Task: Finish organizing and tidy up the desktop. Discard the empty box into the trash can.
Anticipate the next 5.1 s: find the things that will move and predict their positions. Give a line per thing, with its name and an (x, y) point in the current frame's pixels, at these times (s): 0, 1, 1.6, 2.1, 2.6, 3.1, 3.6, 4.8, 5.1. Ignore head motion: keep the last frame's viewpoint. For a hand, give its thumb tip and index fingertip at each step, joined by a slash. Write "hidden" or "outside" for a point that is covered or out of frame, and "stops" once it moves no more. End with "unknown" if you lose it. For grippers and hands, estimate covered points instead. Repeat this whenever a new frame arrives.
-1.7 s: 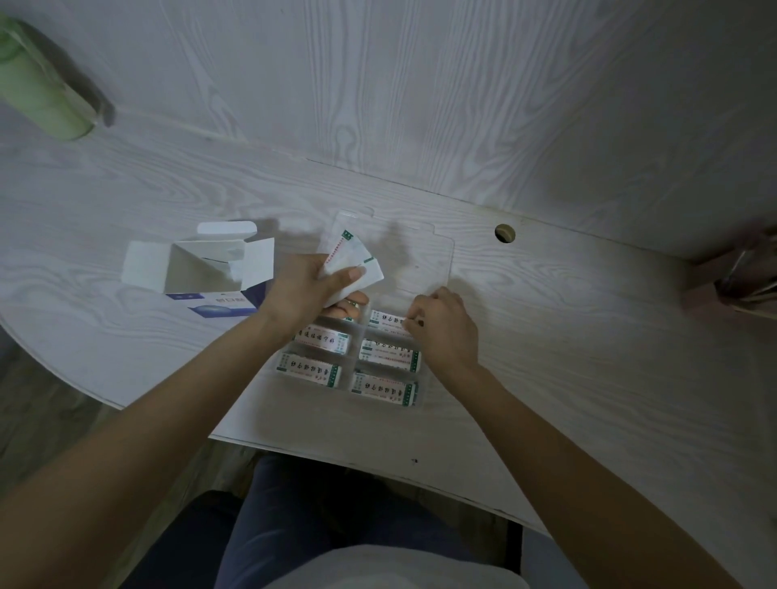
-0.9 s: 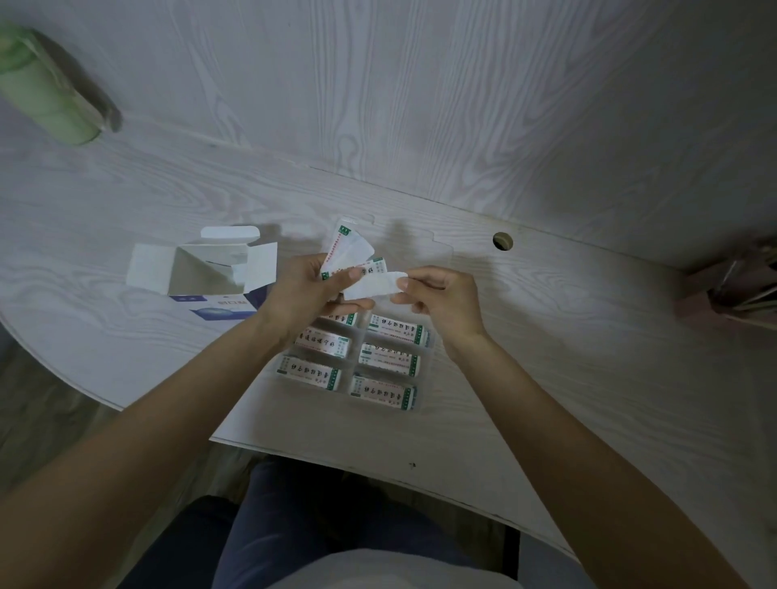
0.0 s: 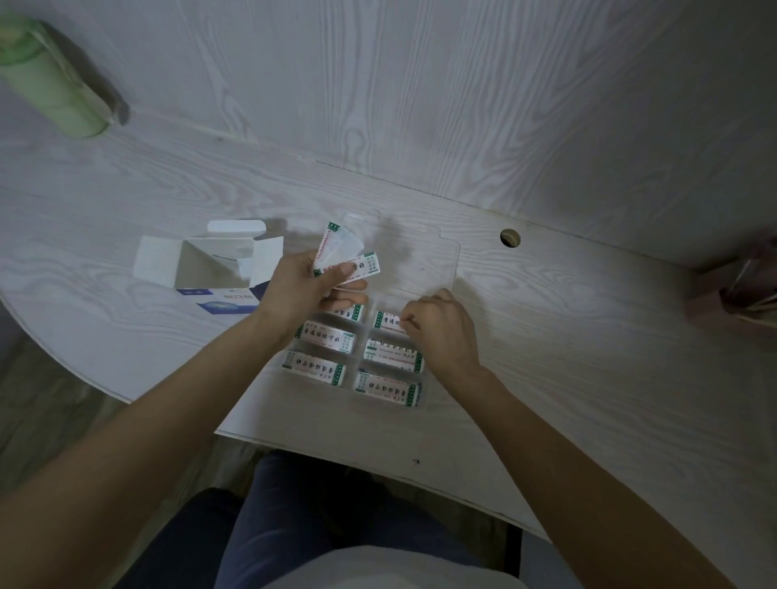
white and green wrapped bandage: (358, 268) (401, 322) (404, 325) (404, 325) (404, 325) (404, 325) hidden hidden hidden
white and green wrapped bandage: hidden hidden hidden (373, 284) (378, 296) (410, 307) (398, 320) (405, 325) (405, 325)
white and green wrapped bandage: hidden hidden hidden hidden hidden (350, 260) (344, 260) (387, 296) (407, 299)
bunch of white and green wrapped bandages: (336, 248) (348, 253) (379, 272) (362, 251) (368, 259) (346, 257) (340, 257) (387, 262) (357, 245)
left hand: (351, 267)/(352, 263) (359, 268)/(363, 271) (384, 264)/(397, 286) (373, 264)/(375, 262) (378, 273)/(381, 270) (356, 262)/(361, 265) (349, 261)/(353, 265) (395, 276)/(403, 282) (358, 260)/(364, 264)
right hand: (411, 316)/(406, 323) (425, 313)/(422, 311) (387, 272)/(391, 260) (394, 278)/(392, 273) (395, 279)/(395, 272) (419, 302)/(427, 293) (409, 317)/(402, 310) (395, 272)/(394, 262) (419, 288)/(418, 277)

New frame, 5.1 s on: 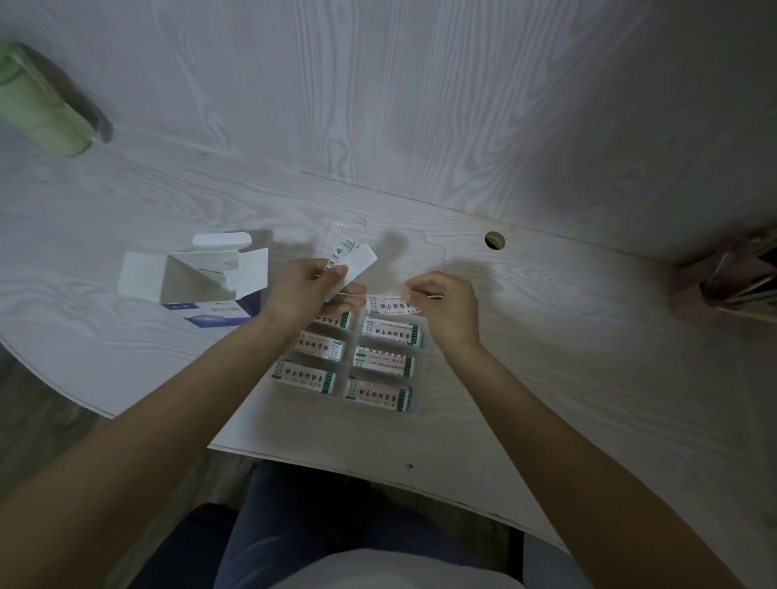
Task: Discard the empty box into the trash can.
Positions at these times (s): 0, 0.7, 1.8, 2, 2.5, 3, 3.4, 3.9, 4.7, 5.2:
white and green wrapped bandage: (393, 305) (382, 328) hidden hidden hidden hidden hidden hidden hidden hidden
white and green wrapped bandage: (353, 266) (361, 274) (392, 326) (384, 329) (389, 331) (392, 331) (392, 331) hidden hidden hidden
bunch of white and green wrapped bandages: (341, 254) (345, 263) (339, 265) (337, 267) (347, 273) (367, 290) (393, 308) (390, 326) (371, 327) hidden
left hand: (343, 268)/(349, 272) (347, 277)/(352, 275) (344, 276)/(353, 280) (340, 277)/(349, 282) (346, 282)/(359, 292) (365, 294)/(374, 306) (374, 302)/(378, 301) (370, 317)/(372, 304) (312, 289)/(320, 278) (189, 309)/(167, 227)
right hand: (405, 294)/(404, 283) (394, 315)/(392, 309) (408, 318)/(406, 307) (392, 322)/(393, 316) (419, 314)/(419, 314) (415, 296)/(418, 315) (411, 306)/(409, 303) (404, 323)/(408, 320) (348, 280)/(343, 267) (236, 275)/(225, 241)

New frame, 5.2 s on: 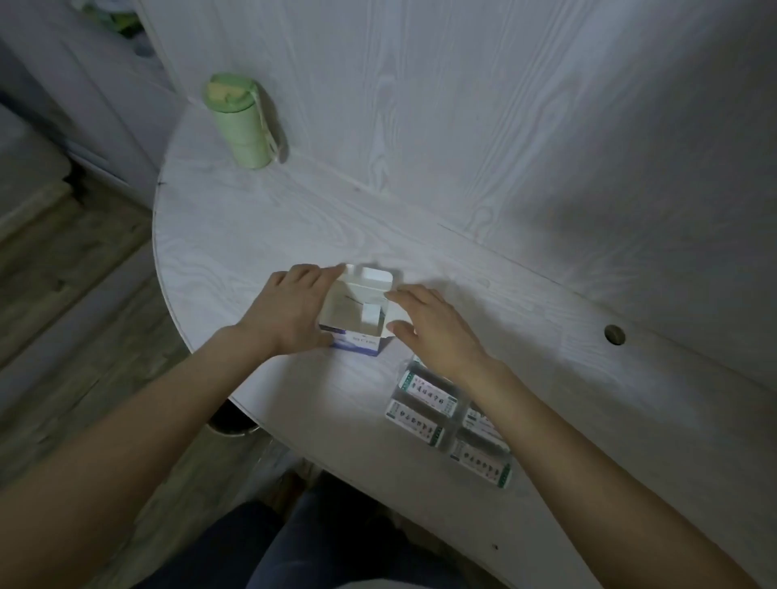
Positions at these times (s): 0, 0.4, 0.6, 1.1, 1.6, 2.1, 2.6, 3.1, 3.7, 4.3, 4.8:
blue and white cardboard bandage box: (356, 316) (357, 314) (373, 306) (372, 324) (368, 324) (369, 323) (372, 323) (375, 323) (366, 322) (356, 325) (361, 320)
left hand: (340, 334)/(341, 259) (336, 343)/(333, 275) (383, 320)/(378, 321) (359, 326)/(378, 303) (376, 308)/(378, 294) (378, 288)/(379, 296) (382, 289)/(382, 286) (385, 288)/(381, 294) (379, 296)/(373, 295) (346, 302)/(343, 295) (365, 290)/(369, 282)
right hand: (391, 317)/(386, 282) (389, 316)/(386, 285) (389, 319)/(389, 289) (390, 322)/(395, 326) (383, 321)/(388, 311) (383, 325)/(389, 325) (388, 321)/(393, 306) (389, 322)/(397, 300) (383, 325)/(389, 318) (385, 319)/(394, 296) (391, 283)/(389, 275)

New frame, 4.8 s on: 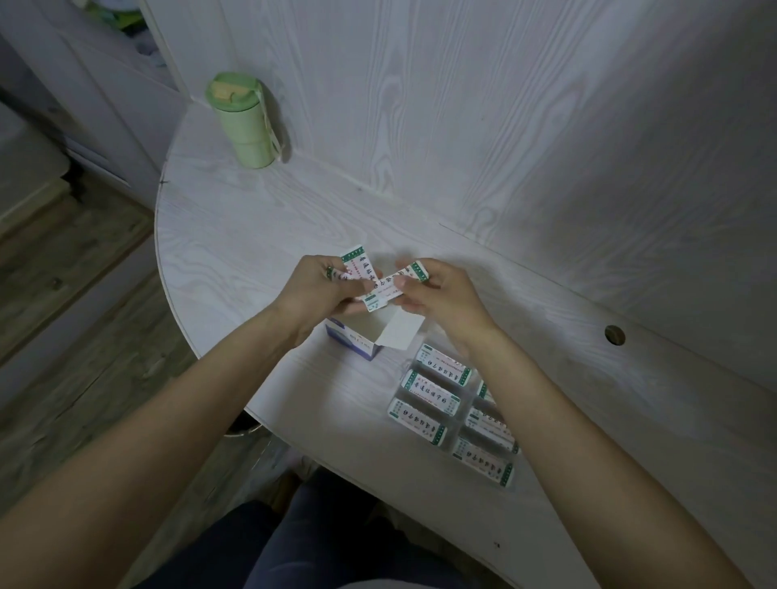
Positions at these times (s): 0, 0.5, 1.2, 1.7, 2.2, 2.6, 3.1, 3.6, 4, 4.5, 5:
white and green wrapped bandage: (395, 285) (509, 362) (498, 396) (521, 408) hidden hidden hidden hidden hidden hidden hidden
white and green wrapped bandage: (362, 268) (464, 315) (478, 346) (508, 363) (524, 400) (503, 398) (513, 406) (513, 406) hidden hidden hidden
bunch of white and green wrapped bandages: (344, 274) (441, 307) (453, 338) (480, 351) (481, 345) (483, 350) (496, 362) (513, 392) (504, 397) stops
left hand: (370, 289)/(375, 282) (462, 317)/(469, 310) (474, 349)/(482, 341) (501, 366)/(494, 355) (486, 342)/(491, 339) (488, 348)/(496, 344) (498, 357)/(507, 356) (492, 373)/(497, 372) (489, 377)/(489, 368) stops
right hand: (397, 282)/(394, 275) (510, 363)/(519, 360) (509, 389)/(510, 392) (513, 353)/(506, 349) (518, 387)/(513, 384) (502, 386)/(498, 380) (521, 359)/(510, 355) (529, 394)/(526, 392) (519, 399)/(515, 395) stops

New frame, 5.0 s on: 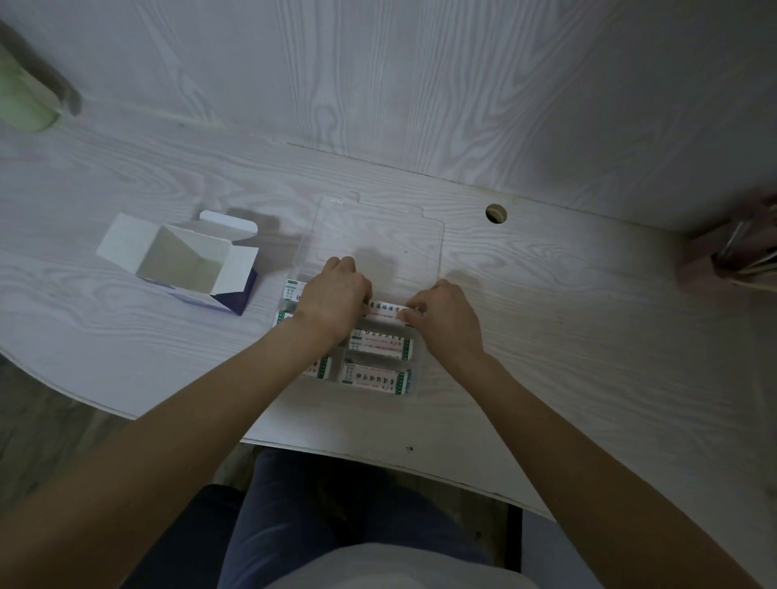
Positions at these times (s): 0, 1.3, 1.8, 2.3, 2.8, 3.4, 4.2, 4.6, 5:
clear plastic organizer case with hinged lid: (347, 328) (344, 322) (332, 345) (339, 354) (333, 366) (338, 357) (343, 342) stops
left hand: (363, 295)/(367, 283) (302, 215)/(303, 191) (325, 291)/(347, 262) (330, 364)/(342, 312) (329, 384)/(337, 333) (304, 382)/(324, 341) (308, 368)/(311, 338) (311, 369)/(308, 348) (308, 388)/(321, 341)
right hand: (401, 306)/(405, 306) (441, 282)/(426, 241) (416, 307)/(402, 290) (401, 347)/(398, 347) (380, 362)/(389, 383) (361, 388)/(384, 350) (368, 407)/(383, 351) (375, 396)/(385, 368) (366, 400)/(383, 348)

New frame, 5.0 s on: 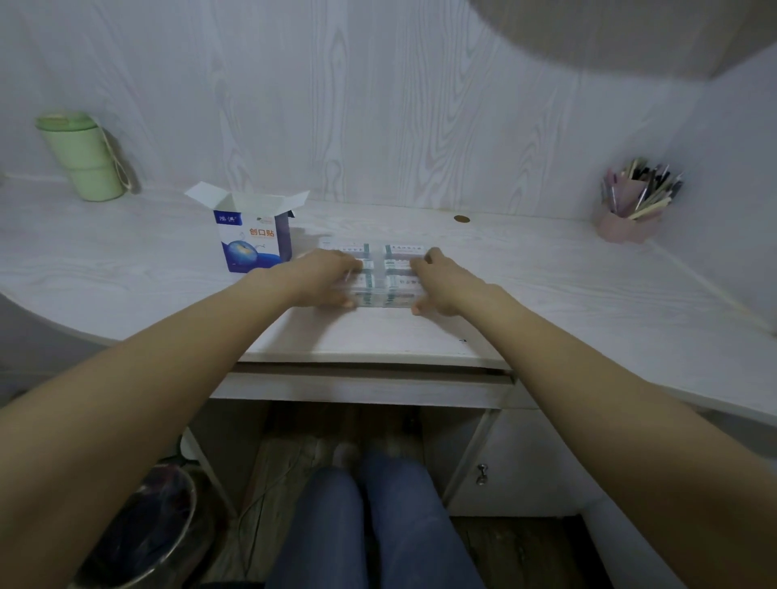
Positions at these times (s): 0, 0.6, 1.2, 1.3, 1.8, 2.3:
blue and white cardboard bandage box: (253, 233) (255, 237) (39, 273) outside (17, 485) (121, 527)
left hand: (357, 300)/(362, 264) (203, 227)/(175, 224) outside outside outside (59, 518)/(67, 529)
right hand: (411, 306)/(414, 263) (273, 237)/(301, 225) (59, 260)/(72, 261) outside/(3, 302) (40, 462)/(53, 467) (110, 479)/(128, 488)

